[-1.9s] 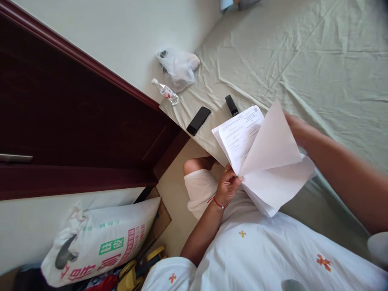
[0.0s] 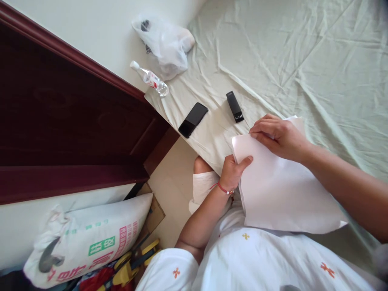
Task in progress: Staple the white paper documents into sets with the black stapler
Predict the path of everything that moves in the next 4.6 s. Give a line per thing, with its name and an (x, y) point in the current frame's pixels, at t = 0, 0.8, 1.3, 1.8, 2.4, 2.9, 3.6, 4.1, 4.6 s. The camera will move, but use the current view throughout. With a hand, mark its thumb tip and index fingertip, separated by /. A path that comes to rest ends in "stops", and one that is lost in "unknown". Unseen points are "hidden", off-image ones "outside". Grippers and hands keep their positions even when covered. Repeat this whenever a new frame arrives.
left hand: (256, 156)/(252, 159) (241, 148)/(242, 143) (245, 146)/(242, 141) (250, 149)/(252, 147) (252, 150)/(253, 146) (252, 147)/(249, 149) (247, 143)/(241, 136) (247, 140)/(246, 147) (250, 130)/(251, 137)
right hand: (252, 133)/(249, 142) (262, 129)/(260, 136) (263, 130)/(262, 135) (266, 130)/(264, 135) (267, 131)/(265, 135) (266, 132)/(262, 129) (265, 132)/(264, 133) (265, 130)/(266, 132) (268, 122)/(268, 125)

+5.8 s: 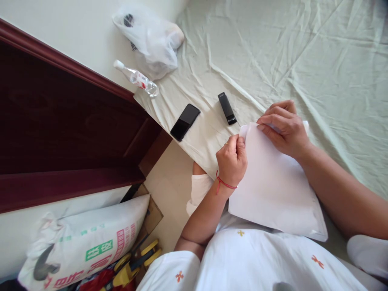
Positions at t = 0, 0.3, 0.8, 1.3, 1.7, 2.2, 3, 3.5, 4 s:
stack of white paper documents: (276, 179) (276, 180) (280, 178) (277, 178) (276, 177) (275, 177) (274, 180) (277, 165) (287, 156)
left hand: (241, 138)/(244, 142) (240, 136)/(242, 147) (238, 135)/(240, 147) (240, 136)/(240, 147) (240, 137)/(241, 147) (239, 137)/(241, 146) (253, 143)/(241, 159) (237, 133)/(236, 142) (231, 125)/(229, 128)
right hand: (259, 126)/(255, 128) (260, 126)/(257, 129) (254, 125)/(251, 130) (251, 126)/(248, 128) (252, 129)/(239, 126) (251, 129)/(238, 127) (243, 134)/(244, 143) (246, 122)/(249, 126) (241, 112)/(247, 115)

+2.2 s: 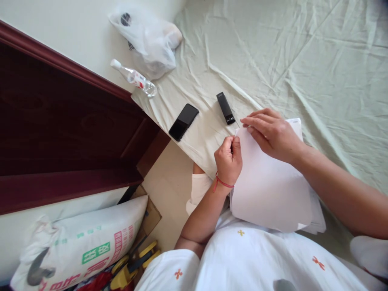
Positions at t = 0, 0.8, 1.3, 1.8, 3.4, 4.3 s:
stack of white paper documents: (274, 176) (273, 179) (275, 165) (285, 155) (285, 167) (251, 154)
left hand: (238, 137)/(240, 146) (252, 142)/(240, 159) (236, 132)/(235, 141) (230, 125)/(228, 128) (227, 130)/(210, 120) (214, 152)/(217, 162)
right hand: (250, 129)/(237, 126) (242, 134)/(243, 142) (244, 121)/(248, 126) (240, 112)/(246, 114) (252, 118)/(255, 122) (272, 150)/(270, 135)

